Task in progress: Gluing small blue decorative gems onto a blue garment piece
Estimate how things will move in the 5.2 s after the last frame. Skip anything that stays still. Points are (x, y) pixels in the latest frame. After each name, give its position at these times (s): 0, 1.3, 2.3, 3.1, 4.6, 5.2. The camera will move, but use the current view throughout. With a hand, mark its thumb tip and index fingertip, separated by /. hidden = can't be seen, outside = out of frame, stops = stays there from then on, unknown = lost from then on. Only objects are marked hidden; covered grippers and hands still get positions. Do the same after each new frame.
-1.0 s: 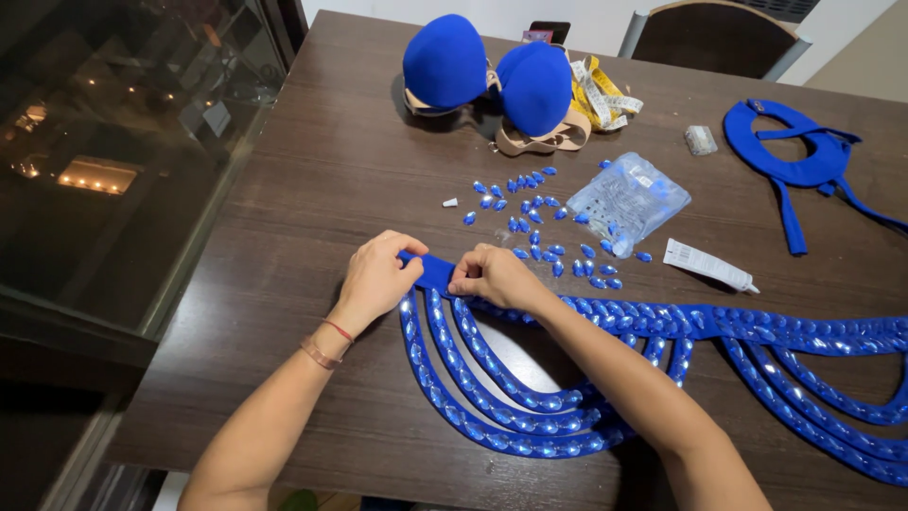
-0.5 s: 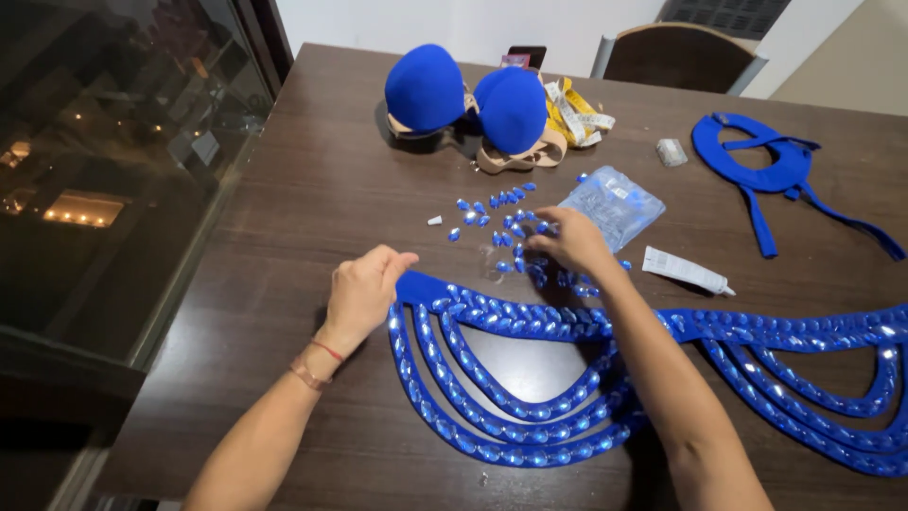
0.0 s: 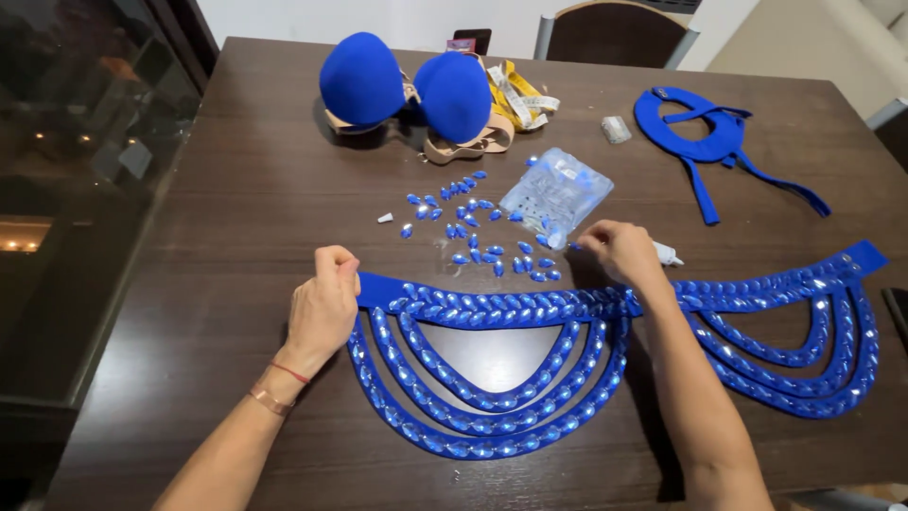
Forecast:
white glue tube with red label: (658, 253) (658, 253) (626, 237) (560, 238) (556, 241) (593, 219)
small blue gem: (575, 247) (499, 293) (484, 287) (478, 279) (477, 279) (454, 267)
left hand: (351, 262)/(347, 265) (498, 303)/(496, 294) (485, 296)/(487, 277) (484, 285)/(479, 269) (483, 287)/(476, 269) (464, 274)/(457, 258)
right hand: (579, 241)/(582, 238) (510, 300)/(501, 299) (637, 236)/(634, 238) (619, 196)/(573, 228) (612, 199)/(563, 237) (651, 182)/(590, 201)

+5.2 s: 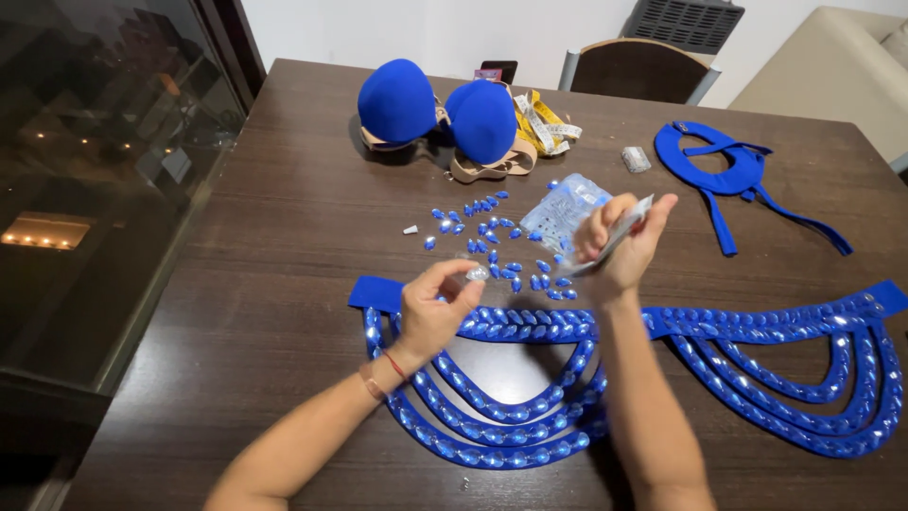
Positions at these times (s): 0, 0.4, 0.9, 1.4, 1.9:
white glue tube with red label: (613, 236) (633, 259) (658, 274) stops
small blue gem: (477, 274) (410, 272) hidden hidden hidden
left hand: (485, 283)/(479, 267) (406, 280)/(409, 270) (458, 310)/(451, 306) (455, 313)/(465, 290) (410, 301)/(414, 292)
right hand: (671, 205)/(610, 220) (621, 252)/(650, 270) (480, 333)/(483, 261) (462, 317)/(463, 256) (504, 287)/(516, 229)

